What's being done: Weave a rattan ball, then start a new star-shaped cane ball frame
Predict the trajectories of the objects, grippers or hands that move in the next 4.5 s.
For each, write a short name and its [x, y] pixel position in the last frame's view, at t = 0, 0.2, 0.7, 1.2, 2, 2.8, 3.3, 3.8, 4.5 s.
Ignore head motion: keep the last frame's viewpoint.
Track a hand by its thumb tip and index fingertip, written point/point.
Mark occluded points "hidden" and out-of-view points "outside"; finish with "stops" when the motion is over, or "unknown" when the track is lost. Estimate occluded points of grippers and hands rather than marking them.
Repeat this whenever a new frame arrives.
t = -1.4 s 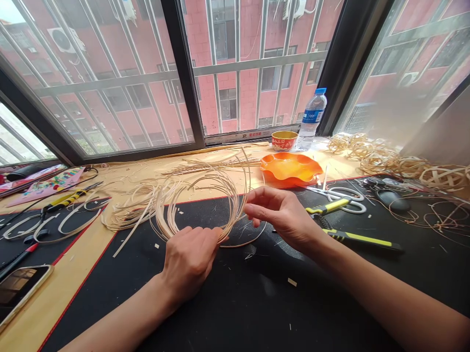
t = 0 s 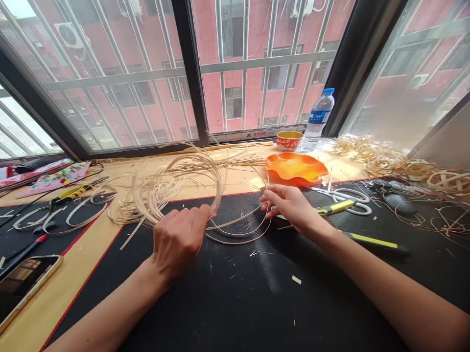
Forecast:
large bundle of curved rattan strips: [184, 191] [199, 197] [216, 211] [221, 213] [228, 221] [230, 221] [227, 218] [228, 214] [228, 211]
left hand: [212, 213]/[206, 212] [221, 223]/[219, 223] [226, 231]/[227, 238] [227, 232]/[228, 241] [223, 228]/[214, 250] [225, 229]/[214, 249] [221, 224]/[219, 236] stops
right hand: [257, 192]/[261, 194] [264, 189]/[267, 181] [252, 204]/[250, 207] [253, 204]/[254, 205] [251, 202]/[252, 216] [256, 189]/[250, 197] [247, 204]/[244, 202] [256, 197]/[252, 203] [257, 199]/[253, 195]

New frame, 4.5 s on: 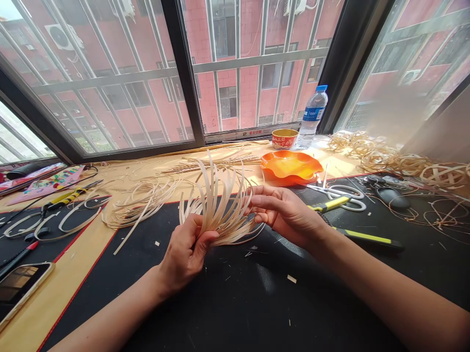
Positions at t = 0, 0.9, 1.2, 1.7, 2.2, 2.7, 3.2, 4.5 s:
large bundle of curved rattan strips: [220, 212] [225, 216] [228, 220] [228, 220] [220, 220] [156, 192] [172, 195] [226, 220]
left hand: [214, 229]/[209, 237] [218, 236]/[215, 244] [223, 240]/[218, 248] [218, 238]/[215, 247] [217, 240]/[220, 245] [177, 202]/[172, 203] [187, 210]/[185, 211] [219, 233]/[215, 242]
right hand: [248, 200]/[245, 196] [250, 202]/[242, 195] [246, 202]/[243, 199] [250, 202]/[248, 204] [291, 163]/[294, 155] [282, 169]/[278, 167] [260, 202]/[266, 206] [247, 204]/[253, 193]

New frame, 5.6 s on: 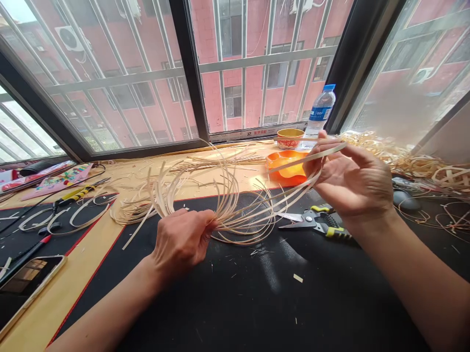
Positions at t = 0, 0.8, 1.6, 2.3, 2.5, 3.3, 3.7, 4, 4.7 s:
large bundle of curved rattan strips: [206, 205] [166, 182] [228, 212] [228, 210] [229, 211] [228, 208] [226, 207] [222, 207] [220, 203]
left hand: [214, 222]/[215, 225] [173, 198]/[174, 201] [222, 224]/[224, 229] [233, 224]/[220, 230] [235, 228]/[223, 228] [230, 221]/[218, 233] [228, 217]/[215, 232] [223, 214]/[212, 232] [219, 209]/[210, 227]
right hand: [334, 145]/[339, 133] [292, 171]/[293, 164] [246, 207]/[239, 207] [250, 206]/[246, 203] [249, 207]/[243, 204] [250, 203]/[241, 197] [248, 205]/[245, 200] [248, 204]/[242, 200] [250, 193]/[239, 191]

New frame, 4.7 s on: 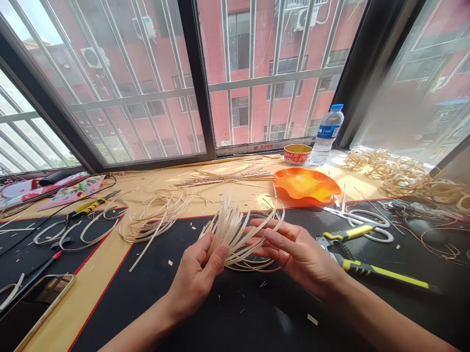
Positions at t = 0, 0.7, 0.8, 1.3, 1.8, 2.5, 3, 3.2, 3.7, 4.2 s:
large bundle of curved rattan strips: [232, 236] [234, 238] [236, 238] [238, 242] [239, 243] [239, 247] [243, 246] [243, 248] [244, 249] [247, 253]
left hand: [231, 245]/[221, 260] [233, 253]/[219, 269] [236, 257]/[223, 269] [238, 262]/[226, 279] [238, 264]/[229, 279] [233, 260]/[228, 283] [243, 264]/[232, 276] [233, 253]/[236, 274] [238, 260]/[236, 279] [243, 264]/[240, 295]
right hand: [263, 229]/[251, 224] [266, 225]/[255, 228] [264, 235]/[254, 234] [256, 247]/[252, 244] [255, 240]/[252, 245] [261, 234]/[249, 236] [260, 241]/[256, 247] [259, 241]/[256, 243] [259, 243]/[254, 242] [259, 241]/[247, 236]

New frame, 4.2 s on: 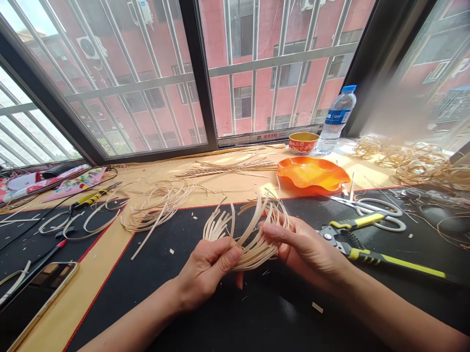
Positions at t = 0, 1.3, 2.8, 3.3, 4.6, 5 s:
large bundle of curved rattan strips: [248, 240] [233, 234] [237, 236] [239, 238] [242, 242] [243, 239]
left hand: [244, 250]/[241, 282] [223, 246]/[217, 255] [223, 238]/[219, 252] [220, 239]/[222, 249] [229, 243]/[227, 257] [229, 244]/[229, 255]
right hand: [262, 226]/[248, 222] [282, 193]/[267, 200] [269, 215]/[266, 219] [271, 214]/[265, 210] [274, 213]/[262, 207] [295, 191]/[292, 188]

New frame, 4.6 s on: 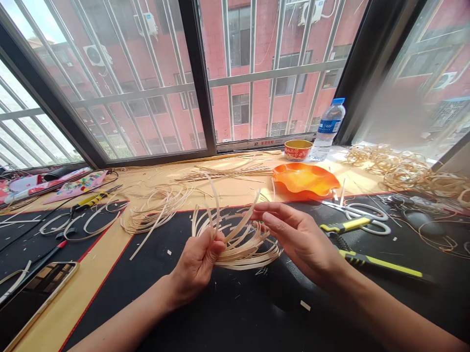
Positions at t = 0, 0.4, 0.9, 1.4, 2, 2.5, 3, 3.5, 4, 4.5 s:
large bundle of curved rattan strips: [235, 242] [236, 240] [185, 201] [194, 187] [234, 165] [220, 179] stops
small bunch of curved rattan strips: [261, 259] [261, 259] [261, 259] [256, 245] [259, 243] [254, 246] [254, 246] [262, 237] [256, 237] [253, 236]
left hand: [222, 242]/[221, 256] [222, 243]/[223, 254] [180, 214]/[190, 217] [204, 199]/[203, 200] [245, 170]/[239, 165] [222, 215]/[224, 215] [246, 259]/[237, 227] [271, 266]/[261, 253] [252, 255]/[252, 236] [236, 253]/[243, 253]
right hand: [262, 215]/[253, 209] [282, 195]/[280, 193] [311, 181]/[318, 171] [273, 213]/[274, 209] [276, 212]/[268, 213] [289, 189]/[286, 190] [299, 193]/[292, 188] [288, 220]/[291, 220] [314, 248]/[305, 235] [326, 236]/[322, 228]

